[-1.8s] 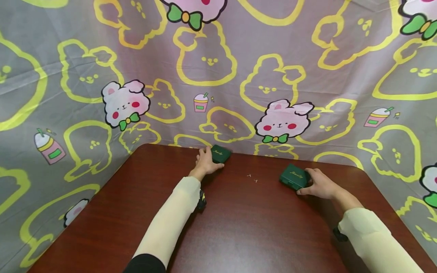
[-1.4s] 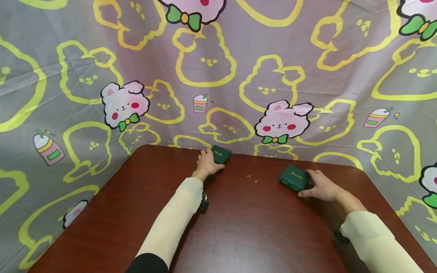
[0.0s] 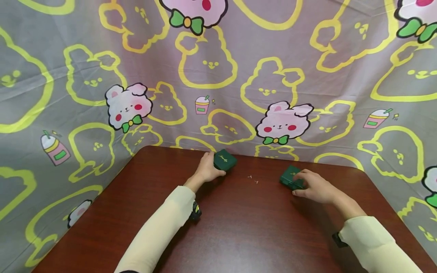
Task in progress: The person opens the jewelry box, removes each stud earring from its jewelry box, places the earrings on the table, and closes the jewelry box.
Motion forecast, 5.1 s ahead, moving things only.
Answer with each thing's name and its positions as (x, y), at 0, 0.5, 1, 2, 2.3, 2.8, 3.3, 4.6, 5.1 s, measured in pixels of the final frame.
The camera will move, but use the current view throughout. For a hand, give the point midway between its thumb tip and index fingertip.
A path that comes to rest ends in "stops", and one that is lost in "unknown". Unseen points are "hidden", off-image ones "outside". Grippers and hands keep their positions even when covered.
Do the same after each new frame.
green jewelry box lid with gold lettering: (225, 159) (227, 163) (230, 167) (240, 182) (241, 184) (246, 190) (250, 194) (259, 202) (258, 203)
green jewelry box base with black insert: (225, 165) (228, 169) (230, 173) (241, 188) (242, 190) (247, 196) (251, 200) (258, 209) (258, 210)
left hand: (220, 161) (222, 165) (225, 169) (235, 184) (237, 187) (242, 193) (247, 200) (246, 203) (247, 204)
right hand: (292, 187) (284, 189) (274, 192) (256, 200) (257, 201) (259, 202) (261, 201) (269, 198) (269, 195)

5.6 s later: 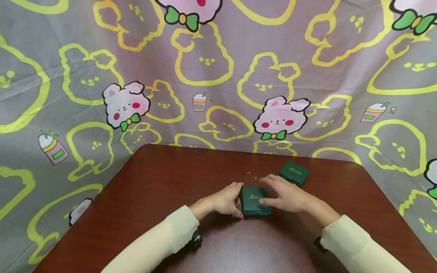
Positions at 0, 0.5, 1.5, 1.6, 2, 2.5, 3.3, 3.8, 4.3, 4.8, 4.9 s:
left hand: (243, 201) (244, 204) (244, 207) (245, 207) (244, 207) (244, 208) stops
right hand: (258, 192) (255, 203) stops

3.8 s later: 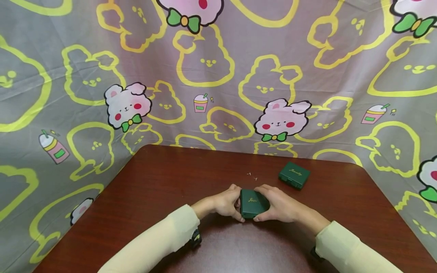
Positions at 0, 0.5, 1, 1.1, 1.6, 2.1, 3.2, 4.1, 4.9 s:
green jewelry box lid with gold lettering: (253, 201) (254, 201) (254, 200) (254, 200) (253, 200) (253, 199) (255, 199) (257, 196) (268, 186)
right hand: (252, 205) (253, 204) (253, 203) (253, 203) (253, 203) (253, 203) (253, 202) (255, 200) (267, 189)

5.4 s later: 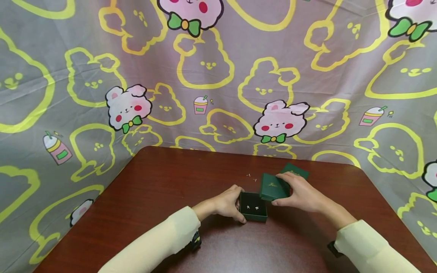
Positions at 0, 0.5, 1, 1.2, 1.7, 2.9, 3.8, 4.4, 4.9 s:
green jewelry box lid with gold lettering: (274, 187) (281, 186) (283, 188) (283, 189) (284, 189) hidden (286, 189) stops
right hand: (274, 189) (280, 188) (284, 191) stops

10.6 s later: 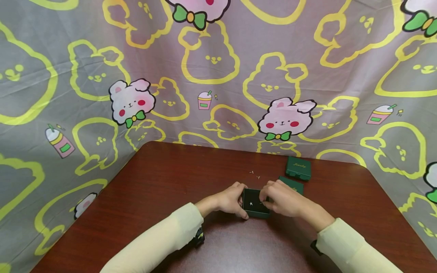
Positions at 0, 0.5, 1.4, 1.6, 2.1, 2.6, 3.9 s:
small silver stud earring: (262, 202) (262, 197) (264, 184) (263, 182) (261, 180) stops
right hand: (263, 204) (262, 198) (265, 184) (264, 182) (263, 180) stops

